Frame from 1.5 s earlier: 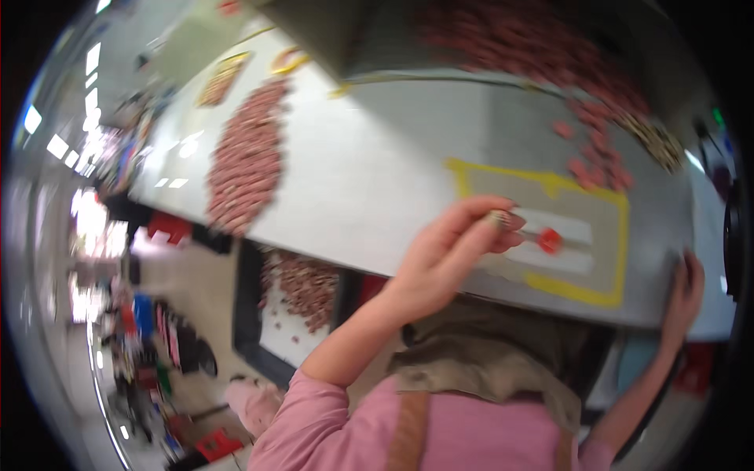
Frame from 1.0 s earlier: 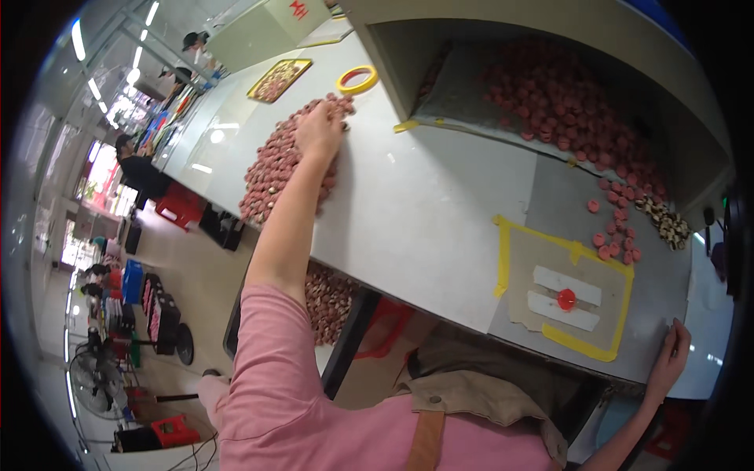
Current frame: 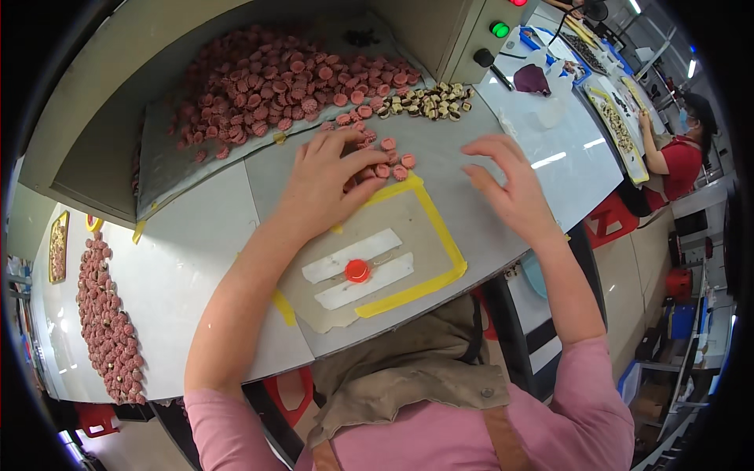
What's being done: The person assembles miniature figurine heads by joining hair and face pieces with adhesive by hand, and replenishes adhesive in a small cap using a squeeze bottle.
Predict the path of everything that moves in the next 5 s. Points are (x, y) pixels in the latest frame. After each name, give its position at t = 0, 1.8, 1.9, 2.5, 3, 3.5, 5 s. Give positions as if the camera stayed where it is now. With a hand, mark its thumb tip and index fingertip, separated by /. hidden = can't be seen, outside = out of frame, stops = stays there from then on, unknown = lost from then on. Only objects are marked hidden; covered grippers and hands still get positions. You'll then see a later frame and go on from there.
translucent adhesive squeeze bottle: (548, 113) (562, 117) (560, 114) (386, 265) (379, 272) (459, 195) (524, 127)
left hand: (373, 180)/(379, 156) (333, 165)/(334, 142) (329, 167)/(330, 144) (323, 170)/(323, 151) (318, 174)/(317, 157) (333, 159)/(332, 137) (248, 182)/(247, 163)
right hand: (479, 167)/(478, 151) (568, 114)/(561, 108) (556, 115)/(553, 107) (412, 281)/(397, 243) (410, 283)/(387, 251) (457, 224)/(455, 180) (422, 214)/(414, 199)

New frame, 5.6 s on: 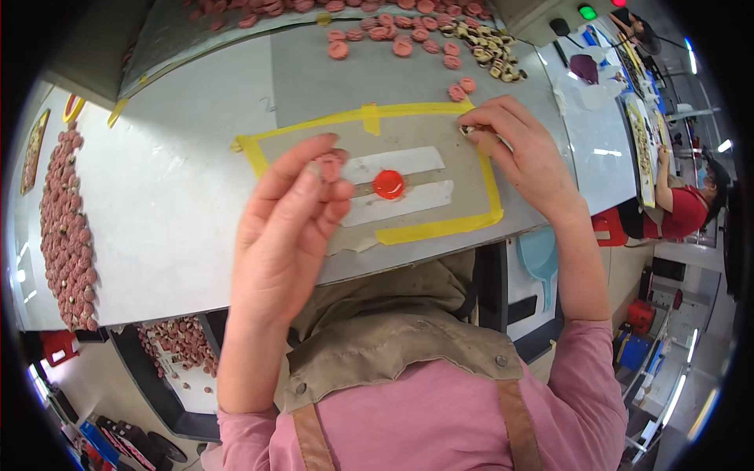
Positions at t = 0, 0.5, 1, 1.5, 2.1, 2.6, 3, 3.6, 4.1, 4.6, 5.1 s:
pink hair piece: (329, 168) (333, 175) (338, 180) (372, 192) (366, 190) (385, 188) (409, 214) (413, 182) hidden hidden hidden
cream and brown face piece: (468, 130) (464, 138) (395, 191) (416, 179) (393, 193) (401, 186) (421, 218) (419, 193) hidden hidden hidden
pink hair piece: (338, 49) (338, 49) (338, 49) (338, 49) (338, 49) (338, 49) (338, 49) (338, 49) (338, 49) (371, 39) (265, 44)
left hand: (304, 175)/(321, 136) (303, 185)/(325, 146) (327, 198)/(332, 151) (357, 207)/(368, 170) (351, 207)/(361, 165) (372, 205)/(380, 168) (396, 215)/(384, 154) (417, 205)/(395, 150) (67, 146)/(74, 123) (377, 38)/(371, 21) (284, 41)/(277, 25)
right hand: (482, 138)/(475, 118) (483, 142)/(472, 128) (411, 196)/(403, 178) (427, 188)/(414, 164) (416, 197)/(405, 181) (415, 201)/(410, 171) (415, 232)/(425, 183) (454, 205)/(454, 169) (536, 141)/(532, 129) (521, 59)/(518, 46) (522, 67)/(519, 51)

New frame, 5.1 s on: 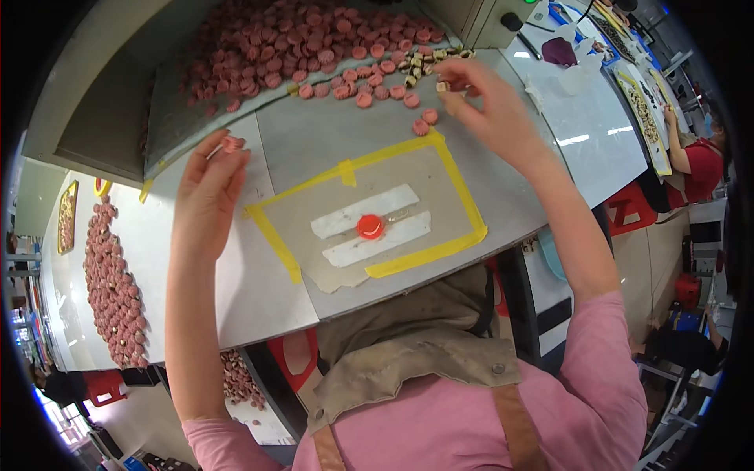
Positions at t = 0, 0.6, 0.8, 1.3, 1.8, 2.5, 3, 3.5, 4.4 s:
pink hair piece: (232, 145) (249, 228) (265, 231) (300, 239) (313, 243) (323, 250) (339, 249) (366, 264) hidden
cream and brown face piece: (443, 86) (436, 169) (418, 176) (417, 182) (350, 242) (352, 240) (331, 265) (361, 276) hidden
left hand: (234, 154)/(229, 136) (239, 234)/(246, 206) (254, 251)/(259, 222) (269, 249)/(286, 215) (280, 268)/(291, 230) (290, 275)/(302, 242) (315, 273)/(326, 245) (368, 290)/(326, 239) (103, 244)/(93, 242)
right hand: (450, 98)/(444, 81) (428, 187)/(428, 166) (414, 191)/(423, 166) (440, 187)/(421, 175) (371, 237)/(354, 227) (363, 251)/(348, 234) (338, 275)/(329, 253) (356, 280)/(347, 261) (469, 203)/(463, 190)

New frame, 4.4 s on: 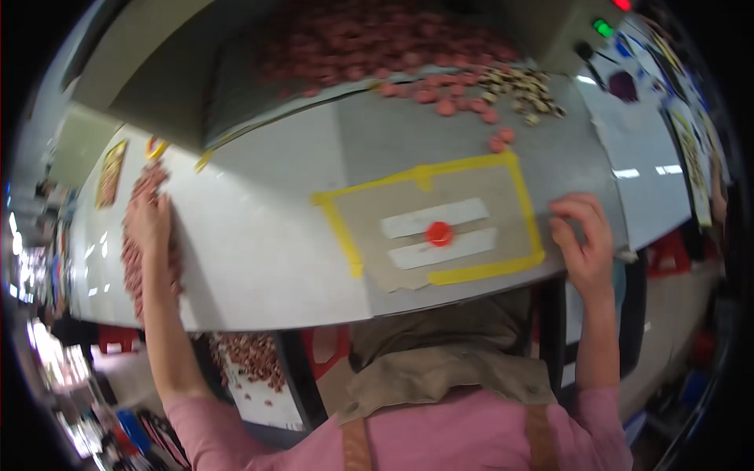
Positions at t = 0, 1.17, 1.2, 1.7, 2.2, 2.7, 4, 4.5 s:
pink hair piece: hidden hidden hidden (379, 154) (436, 209) (395, 234) (401, 252) (419, 254)
cream and brown face piece: hidden (521, 130) (523, 146) (545, 163) (541, 178) (507, 184) (445, 236) (430, 260)
left hand: (160, 192)/(150, 188) (449, 148)/(455, 137) (445, 145)/(449, 136) (384, 161)/(383, 142) (422, 214)/(441, 187) (368, 242)/(391, 208) (391, 266)/(400, 233) (410, 271)/(419, 241)
right hand: (561, 222)/(559, 209) (506, 127)/(499, 114) (521, 146)/(515, 132) (551, 170)/(543, 155) (557, 180)/(547, 165) (520, 190)/(513, 180) (454, 249)/(450, 232) (436, 271)/(438, 245)

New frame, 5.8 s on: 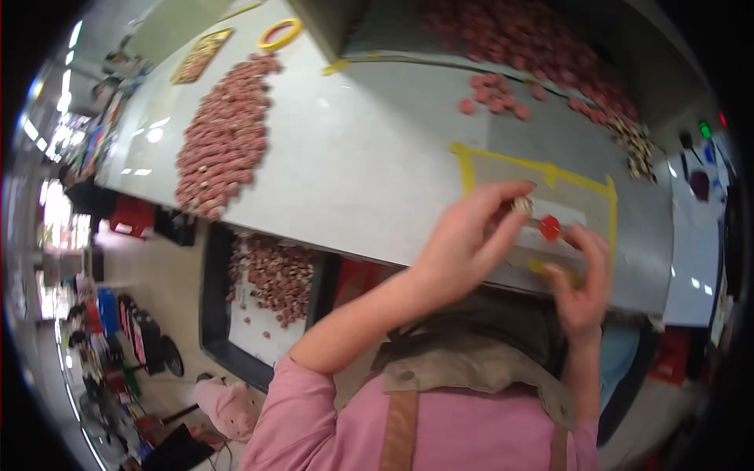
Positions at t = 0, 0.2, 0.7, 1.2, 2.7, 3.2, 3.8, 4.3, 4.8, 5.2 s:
pink hair piece: (518, 203) (328, 82) hidden hidden hidden hidden hidden hidden hidden hidden
cream and brown face piece: (523, 207) (328, 87) hidden hidden hidden hidden hidden hidden hidden hidden
pink hair piece: hidden hidden (472, 94) (448, 106) (524, 218) hidden hidden (511, 203) (505, 193) (512, 191)
cream and brown face piece: hidden hidden hidden (626, 203) (551, 228) (541, 220) (521, 211) (505, 204) (500, 194) (507, 193)
left hand: (515, 211)/(516, 179) (333, 87)/(332, 79) (454, 109)/(458, 87) (445, 108)/(449, 102) (511, 216)/(524, 197) (512, 210)/(518, 191) (505, 184)/(505, 171) (513, 204)/(509, 199) (507, 193)/(503, 181) (512, 191)/(511, 184)
right hand: (556, 264)/(571, 234) (593, 268)/(598, 251) (636, 202)/(639, 184) (628, 211)/(632, 197) (559, 238)/(560, 225) (547, 238)/(550, 222) (602, 239)/(624, 225) (702, 326)/(706, 322) (706, 261)/(716, 272) (706, 236)/(721, 247)

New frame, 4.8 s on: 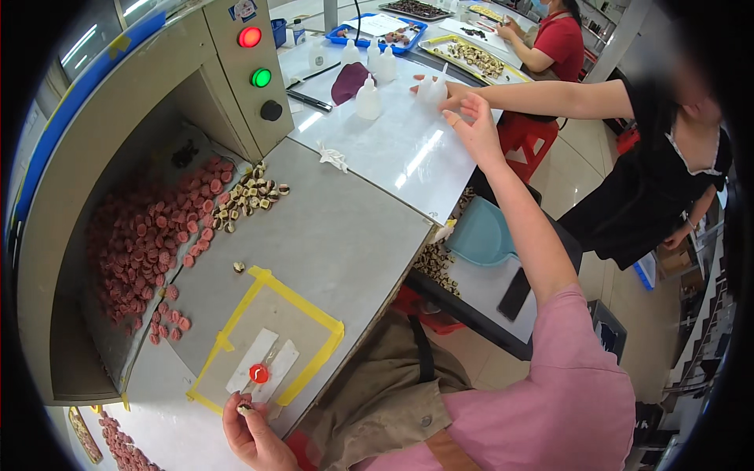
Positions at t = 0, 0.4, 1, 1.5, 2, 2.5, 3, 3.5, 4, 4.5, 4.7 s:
pink hair piece: (245, 403) (246, 397) (245, 394) (247, 396) (247, 397) (248, 397) (246, 397) (254, 397) (234, 416) hidden hidden
pair of translucent squeeze bottles: (432, 91) (434, 87) (417, 84) (415, 86) (411, 89) (365, 77) (355, 84) hidden hidden hidden hidden
left hand: (242, 408)/(238, 393) (243, 401)/(242, 389) (244, 397)/(246, 388) (247, 400)/(245, 389) (248, 400)/(246, 389) (249, 401)/(244, 388) (248, 402)/(239, 387) (267, 403)/(250, 391) (248, 423)/(228, 407) (167, 447)/(156, 444) (132, 448)/(126, 447)
right hand: (445, 113)/(466, 96) (422, 99)/(448, 72) (405, 95)/(413, 84) (406, 99)/(410, 83) (395, 83)/(397, 79) (351, 79)/(350, 78) (351, 80)/(353, 76) (398, 85)/(392, 81) (243, 257)/(228, 246) (258, 243)/(252, 239) (254, 250)/(246, 246)

